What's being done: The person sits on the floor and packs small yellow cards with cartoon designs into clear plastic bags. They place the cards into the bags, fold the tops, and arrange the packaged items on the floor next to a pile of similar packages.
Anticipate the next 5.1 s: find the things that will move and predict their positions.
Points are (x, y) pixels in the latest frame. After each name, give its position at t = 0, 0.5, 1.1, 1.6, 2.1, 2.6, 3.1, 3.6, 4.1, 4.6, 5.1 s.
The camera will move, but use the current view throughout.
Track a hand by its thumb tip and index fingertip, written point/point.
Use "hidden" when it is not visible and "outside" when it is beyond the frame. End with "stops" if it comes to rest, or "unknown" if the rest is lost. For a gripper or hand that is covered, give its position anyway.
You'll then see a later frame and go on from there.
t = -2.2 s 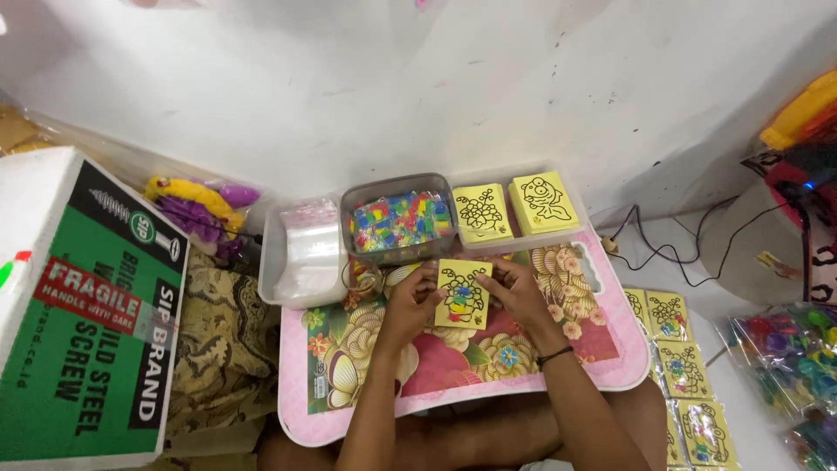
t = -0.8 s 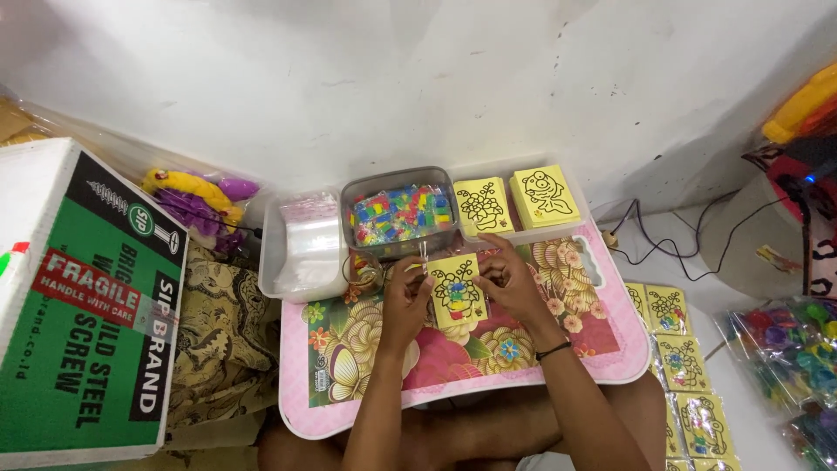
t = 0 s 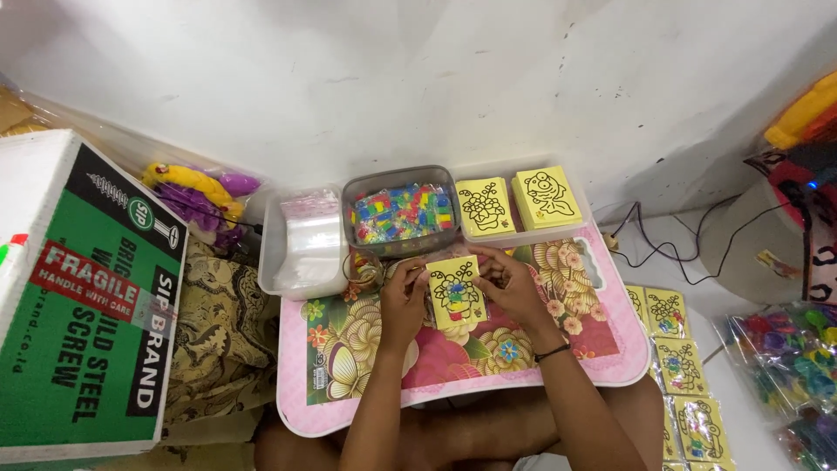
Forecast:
left hand: (422, 272)/(427, 261) (421, 272)/(429, 271) (420, 271)/(429, 272) (424, 274)/(432, 272) (426, 278)/(433, 283) (426, 284)/(430, 282) (424, 280)/(432, 279) (423, 278)/(429, 278) (420, 272)/(424, 273) (453, 286)/(448, 286) (455, 286)/(444, 276)
right hand: (474, 281)/(474, 247) (476, 282)/(475, 260) (482, 270)/(476, 272) (485, 266)/(480, 271) (484, 271)/(479, 274) (483, 272)/(480, 272) (486, 265)/(479, 265) (481, 266)/(475, 263) (477, 269)/(474, 267) (473, 272)/(478, 264) (452, 289)/(458, 284)

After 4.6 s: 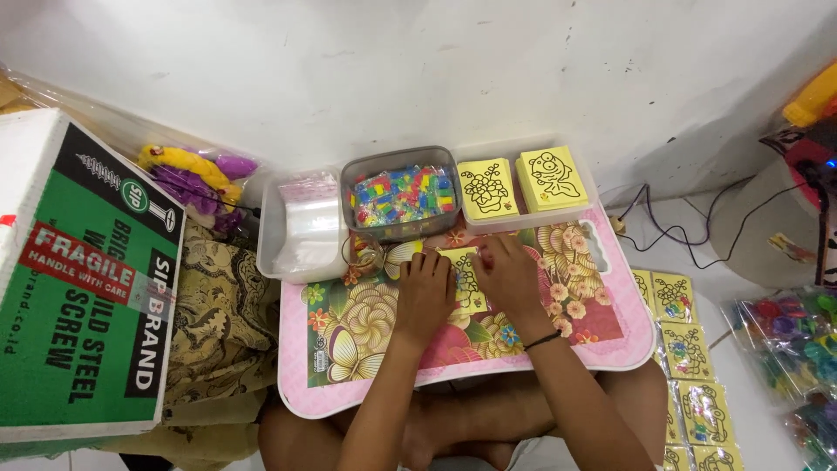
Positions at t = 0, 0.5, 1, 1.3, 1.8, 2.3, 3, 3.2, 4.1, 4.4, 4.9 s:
yellow flower card in clear bag: (463, 283) (455, 278) (457, 277) (457, 277) (462, 291) (461, 285) (467, 284) (469, 282) (669, 295) (772, 344) (744, 434)
left hand: (454, 269)/(448, 269) (456, 268)/(445, 259) (454, 266)/(444, 246) (453, 269)/(439, 247) (455, 283)/(447, 261) (436, 277)/(428, 249) (436, 273)/(434, 255) (437, 275)/(434, 256) (433, 294)/(434, 289) (421, 299)/(424, 288) (417, 286)/(415, 283)
right hand: (474, 255)/(479, 247) (453, 272)/(459, 267) (457, 271)/(456, 248) (457, 272)/(458, 248) (465, 284)/(485, 224) (476, 277)/(496, 228) (481, 273)/(505, 230) (485, 269)/(505, 231) (702, 296)/(711, 282) (810, 349)/(813, 341) (771, 431)/(775, 424)

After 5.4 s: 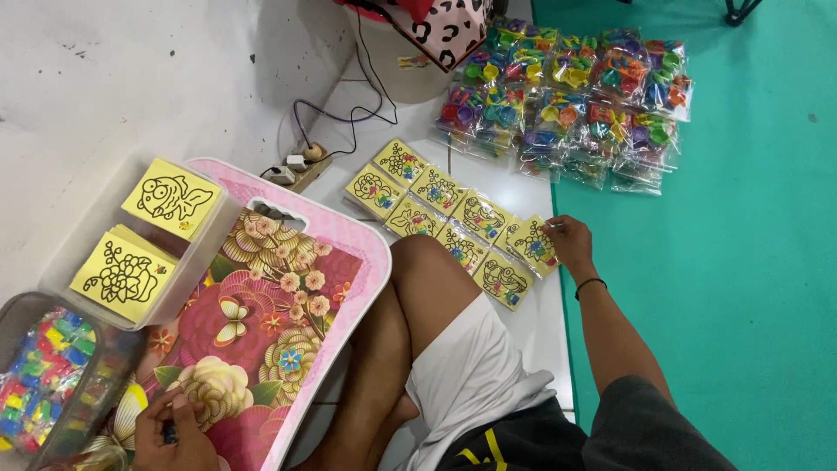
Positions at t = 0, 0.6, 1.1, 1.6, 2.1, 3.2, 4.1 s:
right hand: (544, 229)/(547, 226) (528, 247)/(539, 221) (524, 258)/(521, 244) (524, 257)/(521, 244) (523, 257)/(516, 233) (522, 260)/(513, 226) (524, 256)/(527, 240)

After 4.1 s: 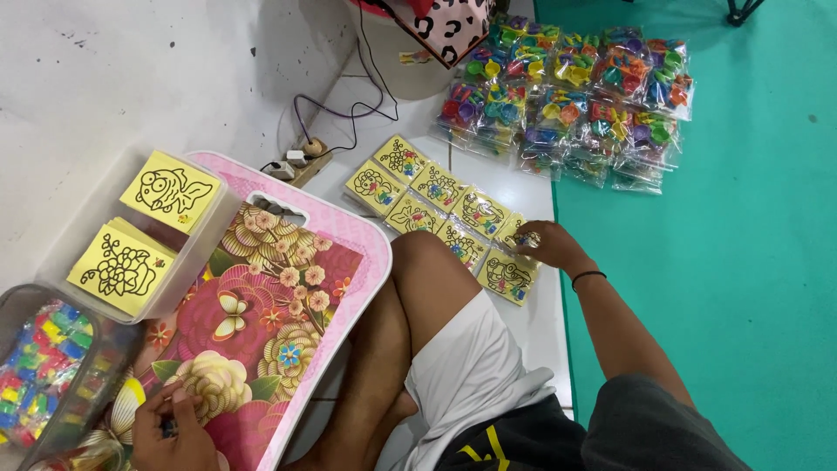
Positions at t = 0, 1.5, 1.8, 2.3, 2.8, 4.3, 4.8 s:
right hand: (518, 252)/(521, 236) (498, 288)/(491, 259) (493, 285)/(485, 258) (490, 287)/(493, 257) (489, 286)/(494, 255) (516, 245)/(516, 212) (500, 240)/(502, 213)

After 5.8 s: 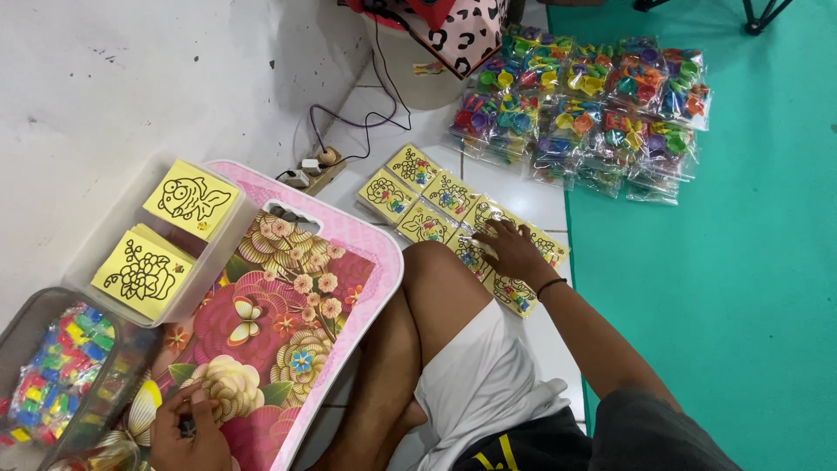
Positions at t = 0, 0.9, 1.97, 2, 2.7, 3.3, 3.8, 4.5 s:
right hand: (485, 257)/(476, 236) (510, 275)/(516, 255) (501, 293)/(502, 267) (500, 293)/(502, 267) (504, 289)/(502, 269) (516, 284)/(509, 272) (517, 282)/(510, 272) (500, 289)/(502, 259)

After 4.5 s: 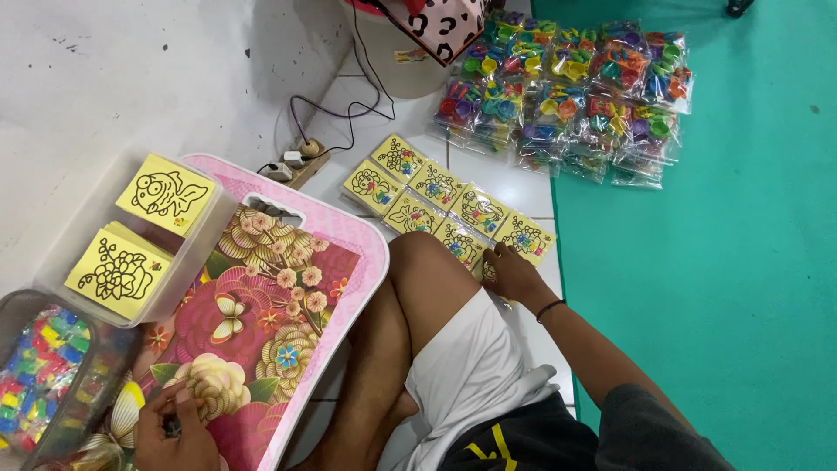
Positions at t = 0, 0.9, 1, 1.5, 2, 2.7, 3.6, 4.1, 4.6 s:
left hand: (184, 398)/(180, 394) (180, 395)/(179, 393) (183, 392)/(180, 391) (195, 392)/(189, 380) (200, 397)/(195, 379) (50, 458)/(3, 449) outside outside outside
right hand: (486, 282)/(488, 252) (493, 276)/(489, 263) (491, 263)/(492, 258) (375, 223)/(368, 210) (218, 358)/(213, 345) (200, 342)/(203, 336) (162, 332)/(166, 331) (164, 328)/(164, 330) (160, 330)/(159, 329)

